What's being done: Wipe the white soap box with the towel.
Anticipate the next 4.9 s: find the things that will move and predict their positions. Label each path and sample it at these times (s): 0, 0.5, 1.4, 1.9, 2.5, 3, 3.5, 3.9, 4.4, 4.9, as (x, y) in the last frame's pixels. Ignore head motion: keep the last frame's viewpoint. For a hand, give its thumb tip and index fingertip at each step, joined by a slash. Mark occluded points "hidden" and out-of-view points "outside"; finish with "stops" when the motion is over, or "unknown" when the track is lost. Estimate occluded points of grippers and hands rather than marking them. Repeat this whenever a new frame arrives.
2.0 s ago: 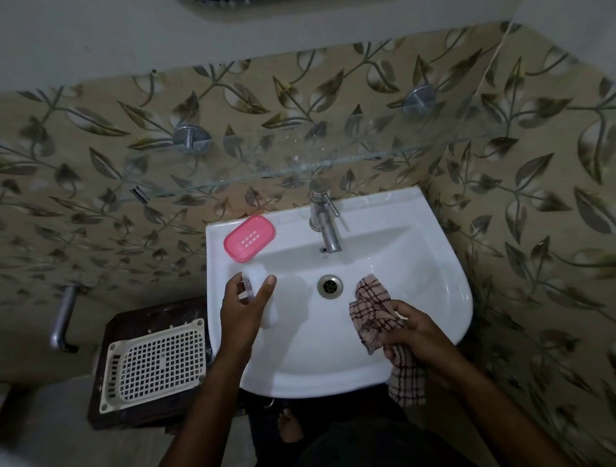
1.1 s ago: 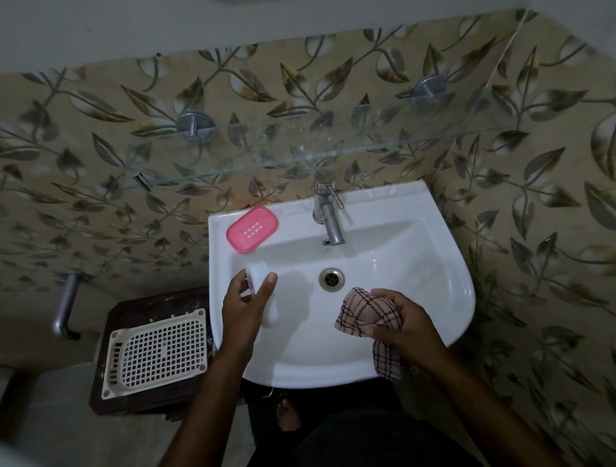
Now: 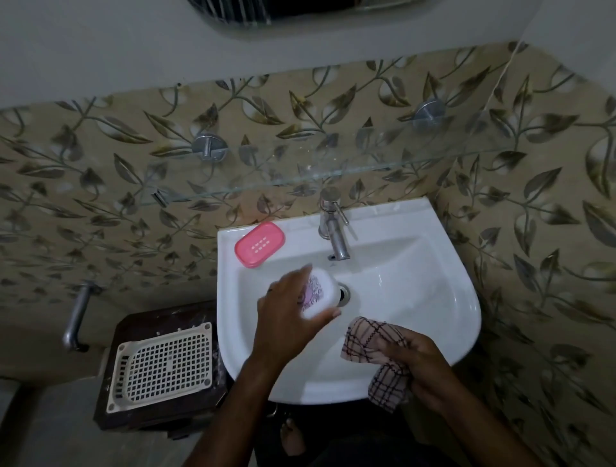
white soap box: (317, 294) (318, 308) (287, 241) (312, 274) (306, 307) (311, 299) (308, 301) (316, 298) (311, 291) (300, 282)
checked towel: (377, 354) (387, 355) (373, 341) (372, 349) (347, 329) (336, 332) (335, 337) (343, 332) (342, 325) (329, 327)
left hand: (342, 312)/(311, 266) (342, 329)/(312, 284) (308, 252)/(274, 212) (329, 282)/(307, 241) (294, 277)/(304, 264) (308, 271)/(307, 255) (295, 272)/(298, 258) (304, 264)/(310, 256) (346, 311)/(298, 251) (320, 282)/(302, 254)
right hand: (372, 346)/(370, 334) (384, 323)/(371, 330) (370, 336)/(363, 318) (367, 342)/(367, 330) (342, 334)/(339, 309) (324, 339)/(317, 327) (322, 339)/(315, 323) (328, 339)/(322, 318) (319, 330)/(318, 321) (315, 332)/(302, 317)

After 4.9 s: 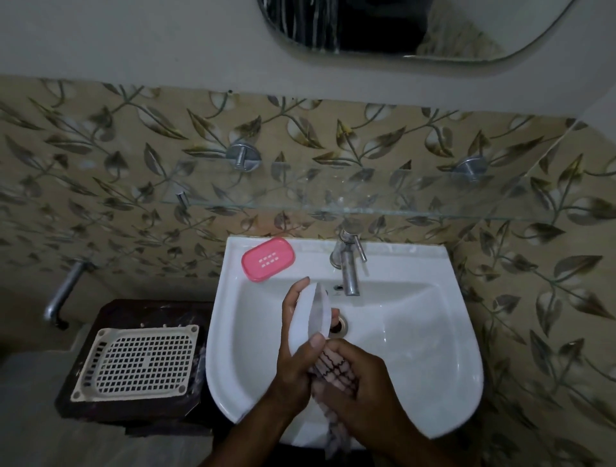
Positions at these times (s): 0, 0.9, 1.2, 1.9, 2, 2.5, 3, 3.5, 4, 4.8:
white soap box: (311, 318) (315, 344) (311, 337) (311, 335) (311, 339) (315, 346) (315, 349) (329, 351) (334, 348) (338, 345)
checked towel: (333, 376) (331, 386) (327, 393) (330, 383) (334, 389) (338, 389) (338, 393) (345, 395) (346, 384) (344, 406)
left hand: (335, 326)/(316, 287) (330, 348)/(325, 316) (325, 342)/(320, 311) (330, 335)/(338, 319) (321, 328)/(339, 326) (320, 309)/(338, 325) (325, 307)/(327, 305) (338, 329)/(341, 296) (325, 325)/(347, 319) (342, 346)/(338, 312)
right hand: (317, 376)/(307, 359) (324, 376)/(313, 369) (319, 377)/(305, 373) (307, 386)/(308, 378) (317, 399)/(313, 372) (329, 398)/(320, 372) (325, 392)/(323, 375) (328, 379)/(330, 371) (324, 386)/(327, 364) (327, 409)/(324, 383)

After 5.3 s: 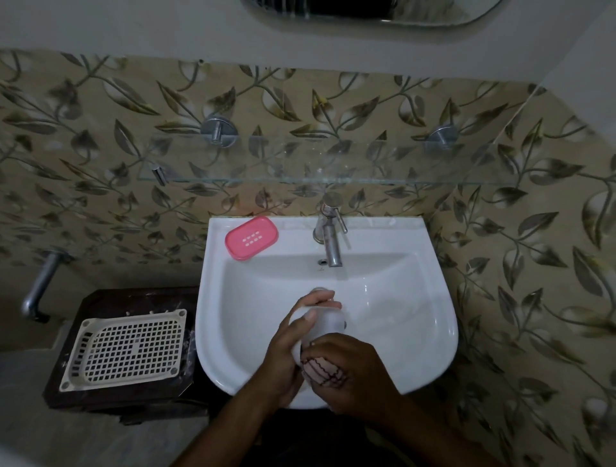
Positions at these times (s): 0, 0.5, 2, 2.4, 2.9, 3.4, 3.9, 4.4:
white soap box: (320, 329) (304, 348) (285, 346) (291, 345) (288, 338) (293, 343) (285, 334) (293, 339)
checked towel: (324, 372) (320, 352) (305, 342) (315, 332) (312, 338) (318, 336) (307, 379) (313, 328)
left hand: (321, 311)/(326, 297) (285, 312)/(330, 326) (281, 314)/(306, 300) (287, 312)/(310, 300) (289, 308)/(308, 297) (296, 316)/(311, 308) (272, 306)/(292, 297) (297, 312)/(321, 305)
right hand: (307, 374)/(301, 356) (310, 345)/(317, 336) (302, 340)/(291, 315) (309, 336)/(302, 310) (300, 342)/(303, 326) (314, 341)/(310, 323) (289, 356)/(291, 338) (303, 326)/(307, 310)

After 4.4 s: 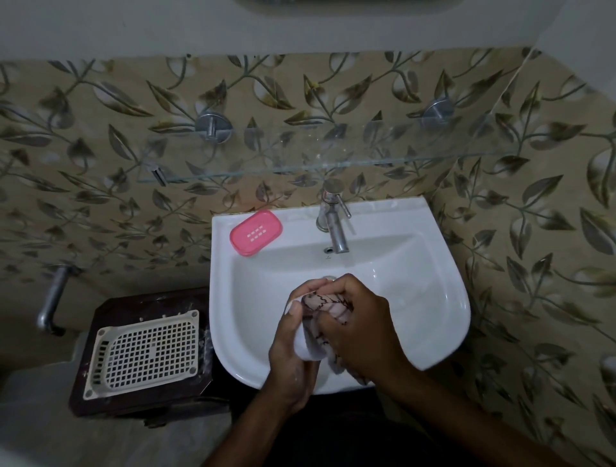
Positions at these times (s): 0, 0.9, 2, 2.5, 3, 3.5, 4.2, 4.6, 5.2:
white soap box: (308, 324) (297, 314) (290, 328) (299, 327) (319, 320) (351, 333) (337, 320) (326, 323) (324, 324)
checked towel: (327, 312) (322, 358) (303, 349) (373, 331) (352, 320) (385, 302) (367, 302) (357, 296) (361, 299)
left hand: (311, 297)/(333, 290) (285, 291)/(305, 288) (290, 300)/(304, 293) (268, 297)/(326, 309) (342, 309)/(335, 287) (369, 335)/(360, 296) (352, 322)/(342, 290) (348, 327)/(335, 290) (336, 339)/(349, 293)
right hand: (317, 311)/(319, 296) (305, 338)/(297, 325) (296, 354)/(291, 341) (373, 305)/(365, 292) (349, 309)/(334, 293) (381, 296)/(375, 295) (362, 287)/(357, 286) (347, 295)/(344, 289) (344, 312)/(351, 280)

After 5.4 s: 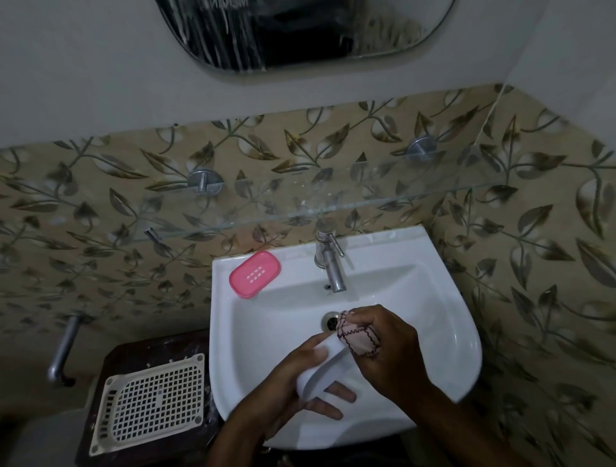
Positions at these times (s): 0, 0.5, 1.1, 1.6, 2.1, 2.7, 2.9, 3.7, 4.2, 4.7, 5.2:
white soap box: (323, 364) (319, 360) (313, 354) (323, 337) (324, 337) (331, 318) (324, 327) (326, 329) (323, 317) (304, 340) (294, 354)
checked towel: (357, 336) (351, 344) (349, 342) (353, 330) (356, 332) (372, 318) (364, 324) (376, 333) (374, 318) (349, 341) (380, 378)
left hand: (334, 352)/(350, 338) (332, 355)/(342, 335) (318, 368)/(324, 327) (340, 347)/(324, 315) (346, 341)/(335, 315) (321, 318)/(331, 301) (328, 317)/(332, 296) (307, 311)/(312, 301) (300, 316)/(281, 303) (279, 309)/(306, 306) (268, 312)/(298, 303)
right hand: (342, 334)/(350, 316) (332, 339)/(339, 317) (329, 332)/(324, 313) (328, 326)/(327, 306) (327, 332)/(328, 307) (357, 316)/(361, 312) (348, 323)/(357, 307) (353, 336)/(363, 313) (351, 319)/(362, 305) (322, 342)/(338, 311) (381, 341)/(374, 321)

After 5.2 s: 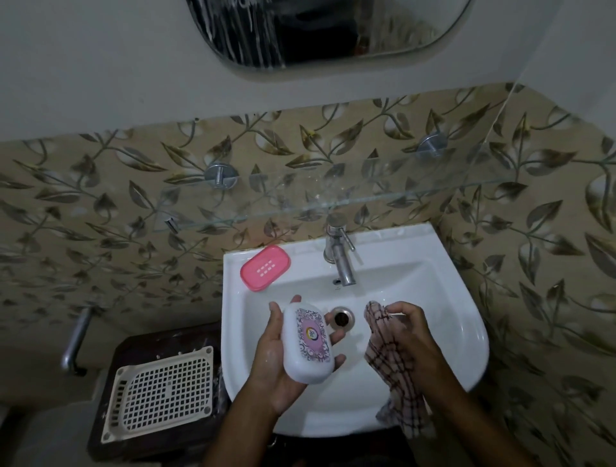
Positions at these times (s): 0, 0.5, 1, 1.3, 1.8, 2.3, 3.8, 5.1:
white soap box: (307, 343) (340, 335) (350, 365) (333, 360) (339, 364) (332, 370) (314, 319) (295, 367)
checked towel: (393, 364) (337, 361) (348, 320) (341, 335) (338, 322) (336, 325) (334, 313) (342, 357)
left hand: (283, 302)/(310, 295) (318, 314)/(340, 305) (314, 321)/(363, 325) (303, 317)/(341, 313) (329, 305)/(359, 321) (319, 298)/(344, 320) (288, 292)/(315, 296) (277, 318)/(315, 332)
right hand: (395, 328)/(386, 311) (326, 380)/(320, 353) (347, 314)/(340, 304) (336, 338)/(329, 324) (335, 323)/(323, 311) (325, 315)/(312, 307) (325, 292)/(316, 285) (353, 319)/(349, 300)

